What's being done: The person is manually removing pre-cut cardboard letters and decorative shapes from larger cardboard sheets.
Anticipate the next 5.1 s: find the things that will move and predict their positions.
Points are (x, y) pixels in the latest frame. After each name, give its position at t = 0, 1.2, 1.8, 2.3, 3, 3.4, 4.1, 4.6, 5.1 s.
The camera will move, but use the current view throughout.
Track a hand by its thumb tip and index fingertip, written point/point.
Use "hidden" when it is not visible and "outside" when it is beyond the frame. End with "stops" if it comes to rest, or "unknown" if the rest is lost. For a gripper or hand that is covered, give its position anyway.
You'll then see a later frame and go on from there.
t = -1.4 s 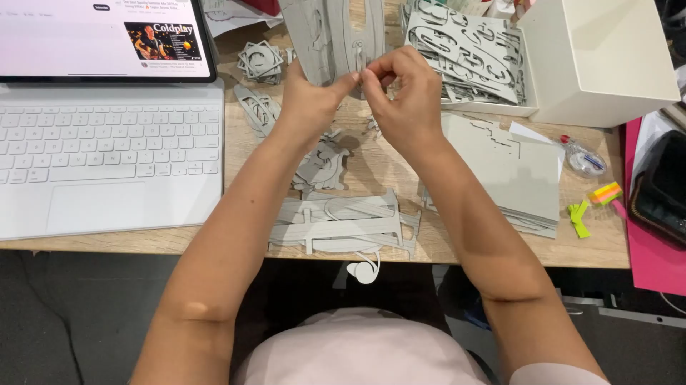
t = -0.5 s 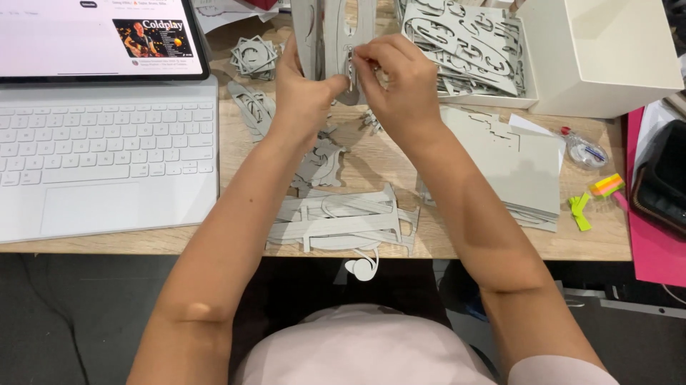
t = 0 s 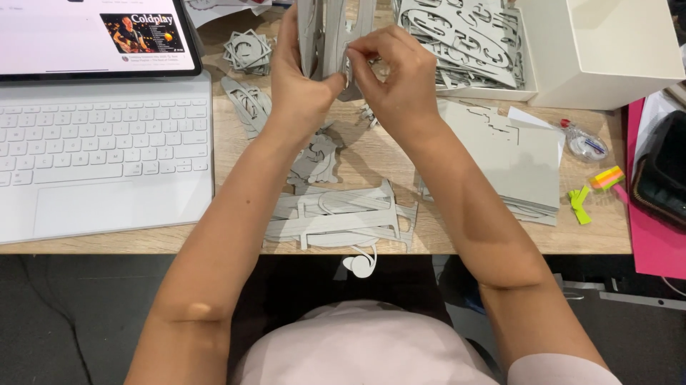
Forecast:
grey pre-cut cardboard sheet: (325, 35) (324, 36) (329, 40) (325, 34) (334, 30) (351, 33) (327, 34) (343, 37) (336, 42)
small thin cardboard letter: hidden hidden hidden hidden (354, 64) (366, 73) (352, 68) (353, 71) (357, 78)
left hand: (343, 68)/(316, 0) (348, 76)/(331, 33) (347, 82)/(333, 36) (343, 70)/(324, 30) (352, 66)/(339, 20) (337, 72)/(347, 3) (339, 80)/(333, 18) (336, 85)/(335, 10) (348, 82)/(333, 24)
right hand: (354, 49)/(351, 52) (355, 51)/(350, 50) (366, 58)/(363, 65) (443, 61)/(440, 69) (351, 65)/(358, 62) (360, 55)/(358, 55) (356, 54)/(361, 56) (357, 69)/(355, 67) (359, 64)/(364, 71)

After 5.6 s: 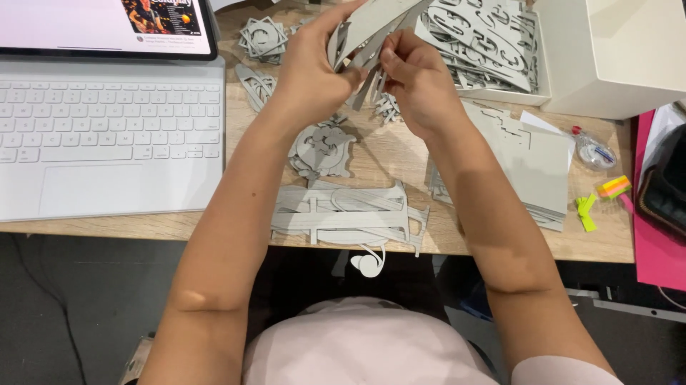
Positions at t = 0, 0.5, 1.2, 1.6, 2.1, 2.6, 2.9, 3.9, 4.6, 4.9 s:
grey pre-cut cardboard sheet: (370, 24) (287, 7) (325, 1) (333, 4) outside outside outside outside outside (339, 8)
large cardboard letter P: hidden hidden hidden hidden (335, 6) (350, 6) (356, 8) (358, 7) (354, 9) (385, 24)
oval cardboard offcut: hidden hidden (381, 2) (384, 8) (493, 13) (495, 10) (513, 20) stops
small thin cardboard letter: (379, 77) (354, 70) hidden hidden hidden hidden hidden hidden hidden hidden
left hand: (363, 72)/(365, 0) (309, 18)/outside (351, 49)/(315, 23) (360, 53)/(348, 17) (324, 35)/(303, 1) (341, 52)/(308, 18) (352, 38)/(319, 19) (352, 32)/outside (364, 61)/outside (375, 82)/(372, 27)
right hand: (381, 53)/(389, 60) (365, 64)/(362, 53) (351, 54)/(359, 39) (368, 52)/(369, 63) (469, 21)/(465, 24) (478, 35)/(493, 28) (368, 78)/(388, 35) (383, 54)/(374, 35) (394, 53)/(389, 14) (417, 33)/outside

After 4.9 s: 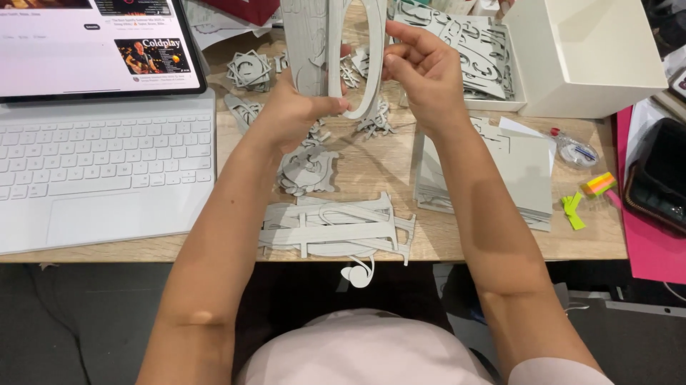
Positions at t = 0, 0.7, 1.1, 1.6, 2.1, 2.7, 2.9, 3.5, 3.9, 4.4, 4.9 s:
grey pre-cut cardboard sheet: (313, 41) (325, 44) (371, 51) (365, 61) (388, 69) (332, 45) (308, 47) (276, 59) (286, 56) (359, 66) (341, 57)
large cardboard letter P: (356, 51) (366, 63) (391, 90) (393, 105) (418, 125) (379, 85) (357, 74) (364, 207) (351, 226) stops
cardboard border offcut: hidden hidden (452, 37) (464, 46) (503, 24) (466, 15) hidden hidden hidden hidden hidden
left hand: (351, 103)/(345, 55) (340, 122)/(356, 73) (356, 151)/(378, 100) (345, 161)/(385, 109) (348, 177)/(379, 133) (349, 121)/(363, 96) (342, 95)/(352, 43) (287, 46)/(313, 37) (314, 78)/(322, 25) (350, 72)/(357, 49) (350, 69)/(362, 55)
right hand: (387, 57)/(388, 25) (420, 40)/(411, 26) (433, 29)/(429, 21) (425, 55)/(463, 18) (468, 18)/(473, 18) (449, 32)/outside (424, 36)/(421, 41) (398, 190)/(385, 188) (371, 152)/(365, 149) (369, 73)/(377, 50) (365, 69)/(367, 45)

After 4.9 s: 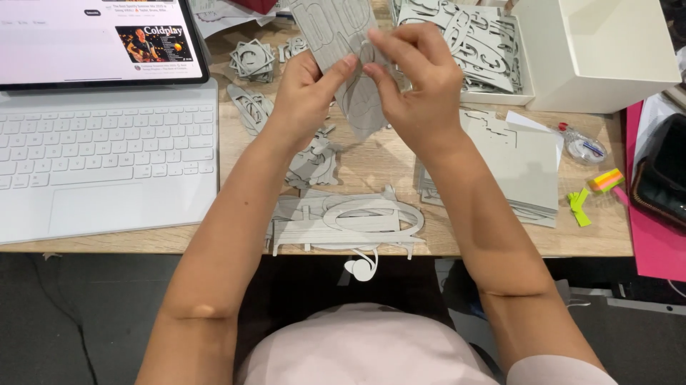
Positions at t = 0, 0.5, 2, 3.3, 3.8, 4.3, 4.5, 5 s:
grey pre-cut cardboard sheet: (345, 45) (338, 45) (347, 39) (275, 36) (310, 26) (310, 24) (313, 17) (325, 28)
small curved cardboard cutout: hidden (365, 62) (361, 64) (353, 51) hidden hidden hidden hidden
left hand: (355, 57)/(368, 44) (356, 60)/(371, 53) (355, 58)/(351, 39) outside/(250, 4) (322, 40)/(307, 0) (318, 36)/(314, 10) (325, 36)/(327, 17) (338, 42)/(332, 21)
right hand: (370, 57)/(372, 32) (364, 66)/(365, 53) (357, 64)/(366, 67) (352, 53)/(353, 45) (342, 33)/(357, 22) (345, 42)/(336, 32) (344, 59)/(348, 61) (357, 67)/(362, 66)

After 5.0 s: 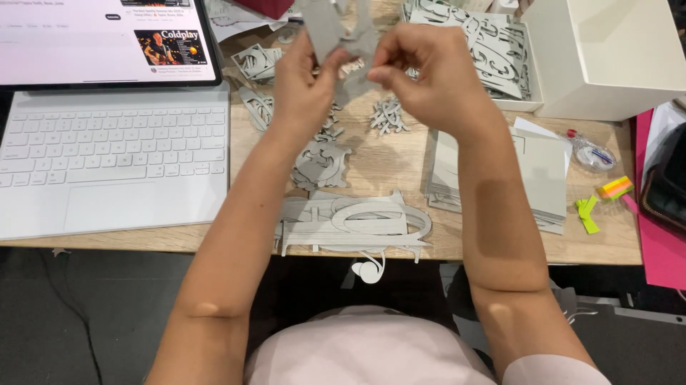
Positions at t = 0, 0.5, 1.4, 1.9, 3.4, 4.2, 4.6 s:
grey pre-cut cardboard sheet: (338, 34) (332, 41) (359, 121) (335, 87) (284, 31) (348, 30) (335, 28)
round decorative cardboard cutout: hidden hidden (368, 33) (387, 28) (328, 157) stops
long narrow cardboard letter: hidden hidden (487, 272) hidden (343, 250) stops
left hand: (350, 48)/(344, 28) (338, 48)/(332, 29) (342, 49)/(341, 39) (352, 59)/(348, 33) (298, 28)/(286, 8) (353, 46)/(360, 35) (348, 46)/(356, 40)
right hand: (368, 73)/(374, 72) (473, 15)/outside (377, 50)/(376, 27) (406, 20)/outside (340, 139)/(328, 135) (366, 38)/(371, 17) (358, 43)/(360, 21)

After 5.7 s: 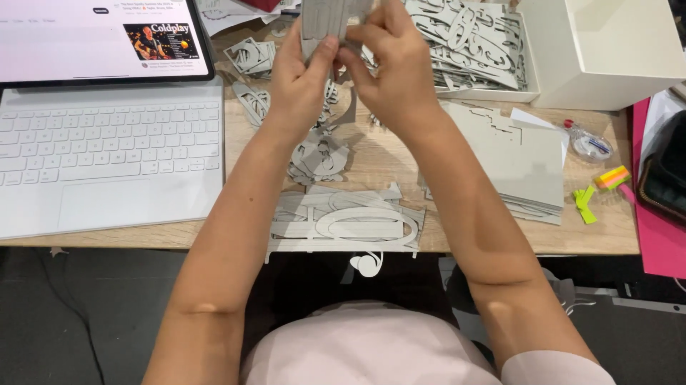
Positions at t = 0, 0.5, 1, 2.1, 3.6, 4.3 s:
grey pre-cut cardboard sheet: (330, 21) (317, 31) (245, 30) (222, 30) (307, 23) (324, 44)
small looped cardboard letter: hidden (380, 17) (429, 16) (339, 25) hidden hidden
left hand: (334, 36)/(338, 17) (302, 25)/(307, 14) outside outside/(209, 1) (294, 9)/(302, 17) (308, 17)/(314, 31)
right hand: (340, 46)/(348, 33) (380, 15)/(377, 19) outside (344, 34)/(343, 39) (305, 13)/outside outside

